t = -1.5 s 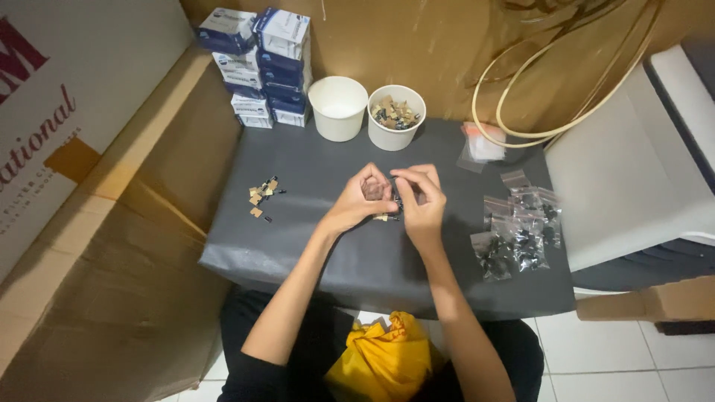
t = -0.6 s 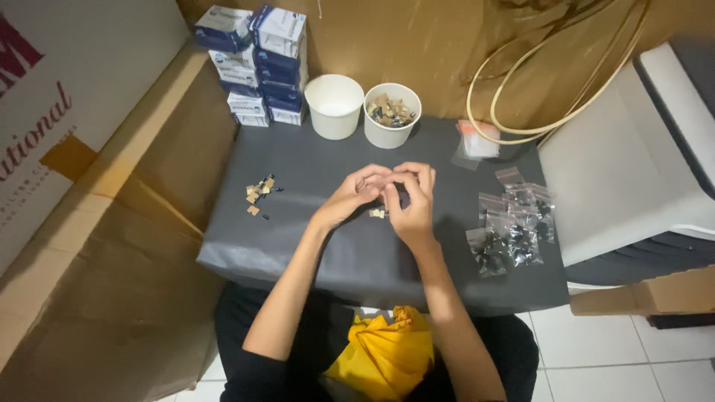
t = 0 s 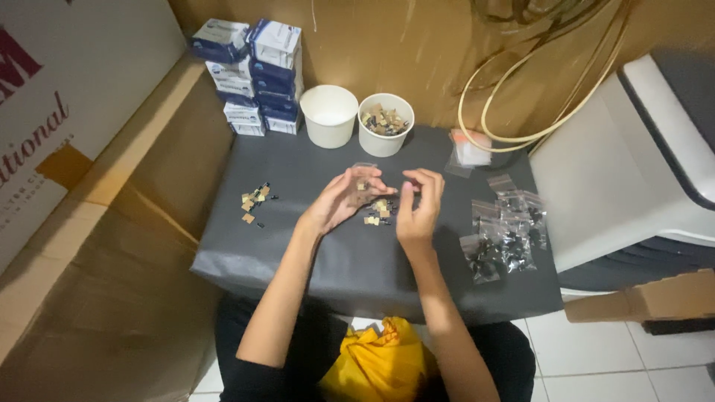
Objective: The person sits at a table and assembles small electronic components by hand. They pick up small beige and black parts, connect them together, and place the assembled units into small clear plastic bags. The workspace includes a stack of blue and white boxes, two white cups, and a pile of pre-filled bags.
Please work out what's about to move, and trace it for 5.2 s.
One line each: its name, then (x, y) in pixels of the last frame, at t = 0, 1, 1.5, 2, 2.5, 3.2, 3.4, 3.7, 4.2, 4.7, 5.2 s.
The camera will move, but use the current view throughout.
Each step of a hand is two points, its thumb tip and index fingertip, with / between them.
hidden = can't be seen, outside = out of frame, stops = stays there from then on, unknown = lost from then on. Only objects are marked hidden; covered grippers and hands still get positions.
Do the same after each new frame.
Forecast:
small clear zip bag: (362, 182) (342, 174) (342, 171) (344, 172) (353, 171) (354, 172) (349, 168) (346, 167) (346, 170) (348, 170) (358, 178)
small beige and black component: (362, 185) (342, 184) (342, 185) (345, 181) (349, 178) hidden hidden hidden hidden hidden hidden
small beige and black component: hidden (384, 203) (382, 193) (390, 177) (375, 159) hidden hidden hidden hidden hidden hidden
small beige and black component: hidden hidden hidden (376, 202) (376, 202) (376, 202) (376, 202) (376, 202) (377, 202) (386, 174) (390, 170)
left hand: (352, 170)/(382, 172) (323, 163)/(355, 156) (325, 161)/(350, 150) (353, 162)/(362, 150) (373, 177)/(363, 152) (371, 174)/(366, 152) (363, 167)/(364, 150) (349, 161)/(357, 148) (340, 159)/(359, 149) (343, 160)/(362, 151) (378, 185)/(370, 160)
right hand: (412, 182)/(406, 174) (392, 210)/(385, 199) (394, 199)/(393, 195) (404, 178)/(405, 176) (392, 162)/(391, 158) (396, 174)/(392, 168) (398, 179)/(393, 173) (398, 187)/(391, 179) (392, 208)/(389, 198) (400, 180)/(400, 175) (406, 173)/(404, 167)

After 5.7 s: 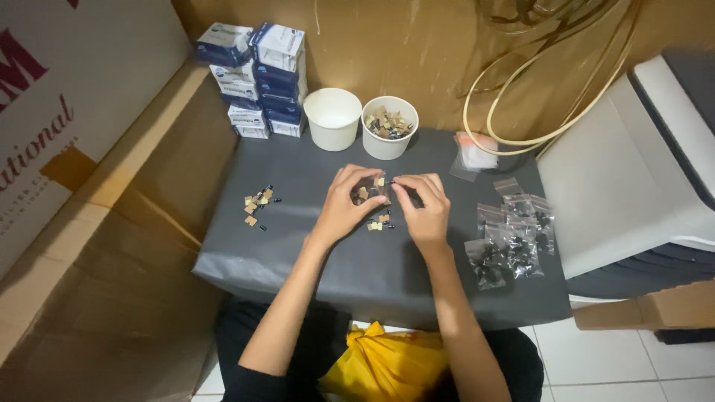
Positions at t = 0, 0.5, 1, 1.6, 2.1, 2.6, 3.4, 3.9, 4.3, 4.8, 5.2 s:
small clear zip bag: (368, 189) (368, 188) (367, 187) (345, 178) (346, 178) (343, 176) (342, 178) (344, 179) (367, 190) stops
small beige and black component: (387, 201) (387, 201) (387, 201) (387, 201) (387, 201) (386, 201) (395, 182) (397, 179) (394, 184) (384, 180) (373, 188)
left hand: (389, 200)/(381, 171) (386, 198)/(381, 171) (387, 196)/(381, 170) (329, 163)/(360, 162) (332, 162)/(358, 159) (325, 162)/(354, 156) (326, 173)/(350, 160) (351, 171)/(357, 157) (388, 200)/(379, 172) stops
right hand: (395, 184)/(396, 180) (392, 186)/(390, 185) (392, 189)/(380, 187) (410, 182)/(400, 180) (398, 204)/(386, 195) (388, 209)/(399, 211) (401, 187)/(404, 186) (404, 182)/(411, 179) (404, 182)/(409, 179) (399, 183)/(399, 175) (390, 188)/(388, 182)

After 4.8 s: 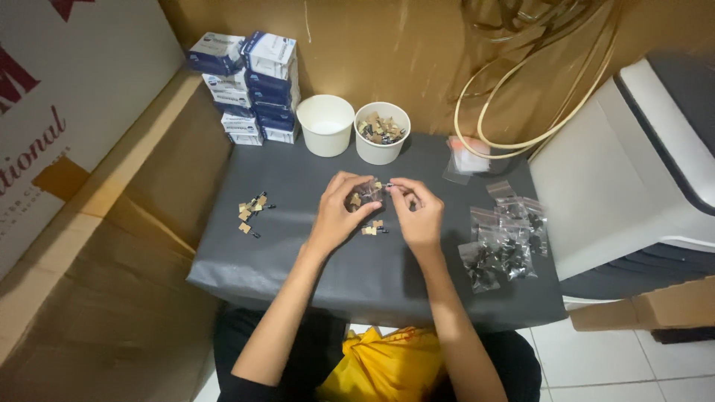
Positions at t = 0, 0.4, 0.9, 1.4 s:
small clear zip bag: (365, 195) (364, 197) (351, 190) (347, 192)
small beige and black component: (379, 185) (367, 194) hidden hidden
left hand: (381, 206)/(372, 178) (382, 208)/(374, 181) (371, 193)/(362, 170) (342, 182)/(365, 175)
right hand: (394, 188)/(393, 180) (384, 194)/(383, 188) (407, 183)/(393, 179) (412, 182)/(396, 186)

